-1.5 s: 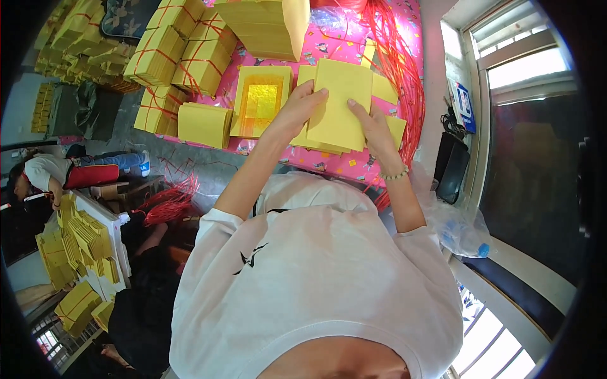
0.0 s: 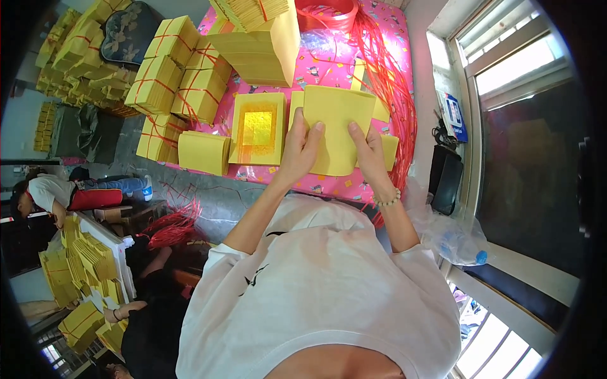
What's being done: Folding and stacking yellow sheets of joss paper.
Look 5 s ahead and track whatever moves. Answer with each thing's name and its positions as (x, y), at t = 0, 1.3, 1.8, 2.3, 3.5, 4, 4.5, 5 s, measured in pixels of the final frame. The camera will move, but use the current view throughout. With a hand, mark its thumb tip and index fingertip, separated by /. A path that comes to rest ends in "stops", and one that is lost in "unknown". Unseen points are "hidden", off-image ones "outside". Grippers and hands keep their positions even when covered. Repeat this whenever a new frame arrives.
yellow joss paper sheets with silver foil: (336, 129) (341, 142) (336, 140) (335, 147) (368, 152) stops
left hand: (321, 124)/(319, 112) (330, 130)/(331, 120) (325, 129)/(325, 118) (321, 133)/(319, 122) (313, 156)/(314, 149) (307, 174)/(309, 159) stops
right hand: (351, 124)/(342, 116) (356, 143)/(348, 153) (348, 158)/(342, 168) (351, 163)/(344, 164) (372, 164)/(370, 164) stops

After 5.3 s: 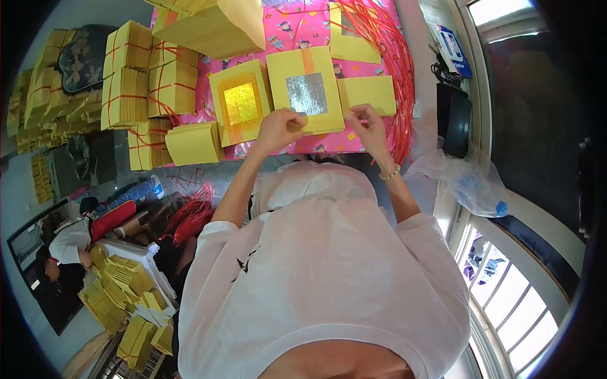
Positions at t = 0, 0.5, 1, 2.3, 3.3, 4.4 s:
left hand: (302, 136)/(299, 127) (304, 130)/(301, 124) (303, 127)/(299, 124) (295, 116)/(294, 121) (294, 116)/(298, 117) (292, 115)/(295, 114)
right hand: (353, 115)/(357, 111) (334, 119)/(337, 118) (334, 122)/(337, 117) (339, 105)/(334, 106) (344, 106)/(342, 102) (336, 111)/(334, 108)

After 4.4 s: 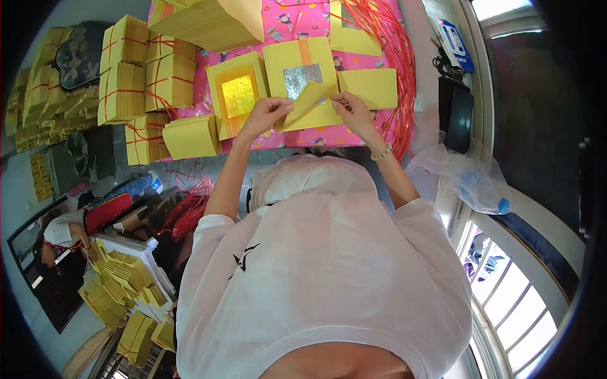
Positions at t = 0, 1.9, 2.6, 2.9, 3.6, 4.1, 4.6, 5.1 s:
yellow joss paper sheets with silver foil: (303, 81) (301, 67) (316, 82) (318, 85) (326, 78) (326, 76) (323, 78) (317, 76)
left hand: (290, 107)/(294, 107) (289, 102)/(288, 85) (307, 94)/(292, 76) (309, 84)/(294, 68) (308, 64)/(315, 58) (313, 72)/(310, 56) (309, 71)/(305, 55) (303, 64)/(303, 54)
right hand: (335, 104)/(333, 101) (322, 85)/(329, 59) (318, 103)/(318, 75) (325, 84)/(324, 70) (333, 70)/(329, 65) (334, 80)/(335, 57) (334, 75)/(331, 56) (327, 60)/(318, 57)

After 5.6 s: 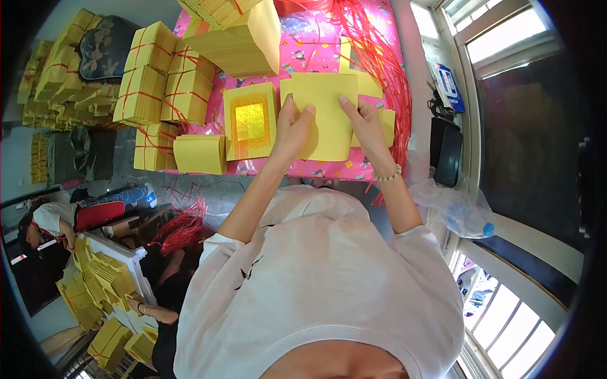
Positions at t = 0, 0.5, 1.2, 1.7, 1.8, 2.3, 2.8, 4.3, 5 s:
yellow joss paper sheets with silver foil: (323, 116) (323, 126) (319, 124) (315, 121) (317, 122) (311, 115) (323, 136) (367, 127) (367, 128)
left hand: (314, 106)/(311, 89) (313, 116)/(312, 102) (308, 112)/(312, 105) (307, 110)/(310, 103) (307, 110)/(310, 102) (298, 103)/(298, 92) (311, 124)/(311, 108) (303, 150)/(303, 142) (305, 153)/(305, 145)
right hand: (343, 98)/(333, 97) (353, 99)/(344, 100) (335, 123)/(331, 131) (332, 134)/(331, 144) (333, 136)/(332, 145) (334, 145)/(331, 151) (345, 126)/(341, 131) (383, 137)/(385, 134) (383, 138)/(390, 135)

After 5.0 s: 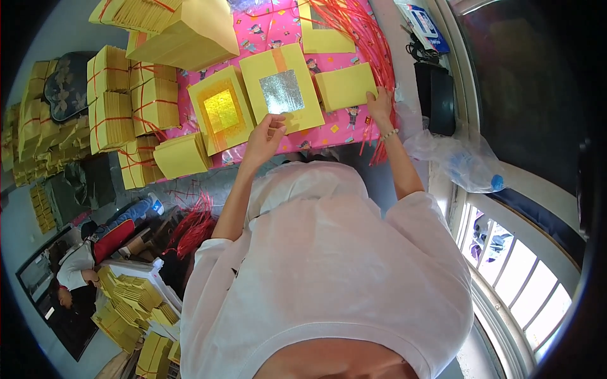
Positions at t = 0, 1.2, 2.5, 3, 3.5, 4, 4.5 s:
yellow joss paper sheets with silver foil: (346, 87) (333, 92) stops
left hand: (284, 129)/(283, 121) (286, 136)/(281, 125) (282, 128)/(278, 127) (276, 119)/(275, 114) (277, 126)/(279, 111) (275, 110)/(273, 93) (279, 98)/(260, 82)
right hand: (368, 93)/(375, 89) (320, 124)/(320, 117) (310, 111)/(315, 109) (299, 89)/(302, 80) (299, 87)/(295, 83) (300, 89)/(292, 66) (292, 111)/(291, 87)

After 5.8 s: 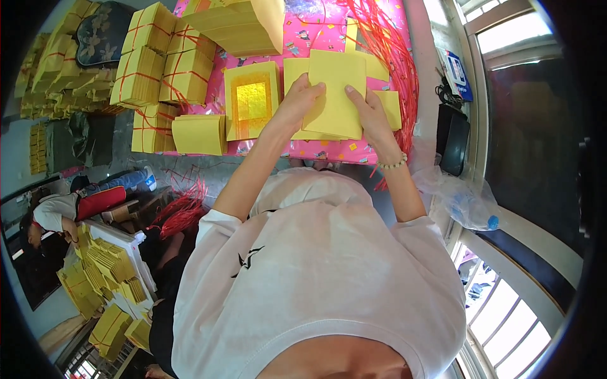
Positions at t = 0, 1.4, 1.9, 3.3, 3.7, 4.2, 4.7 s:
yellow joss paper sheets with silver foil: (335, 95) (334, 99) (331, 104) (324, 104) (325, 104) (319, 95) (324, 106)
left hand: (325, 82)/(327, 76) (323, 92)/(319, 78) (322, 94)/(318, 81) (316, 92)/(318, 86) (317, 92)/(320, 88) (312, 85)/(312, 75) (316, 97)/(315, 86)
right hand: (349, 87)/(341, 83) (352, 92)/(342, 88) (361, 77)/(350, 77) (340, 113)/(338, 125) (341, 118)/(336, 126) (344, 121)/(337, 133) (352, 112)/(345, 123)

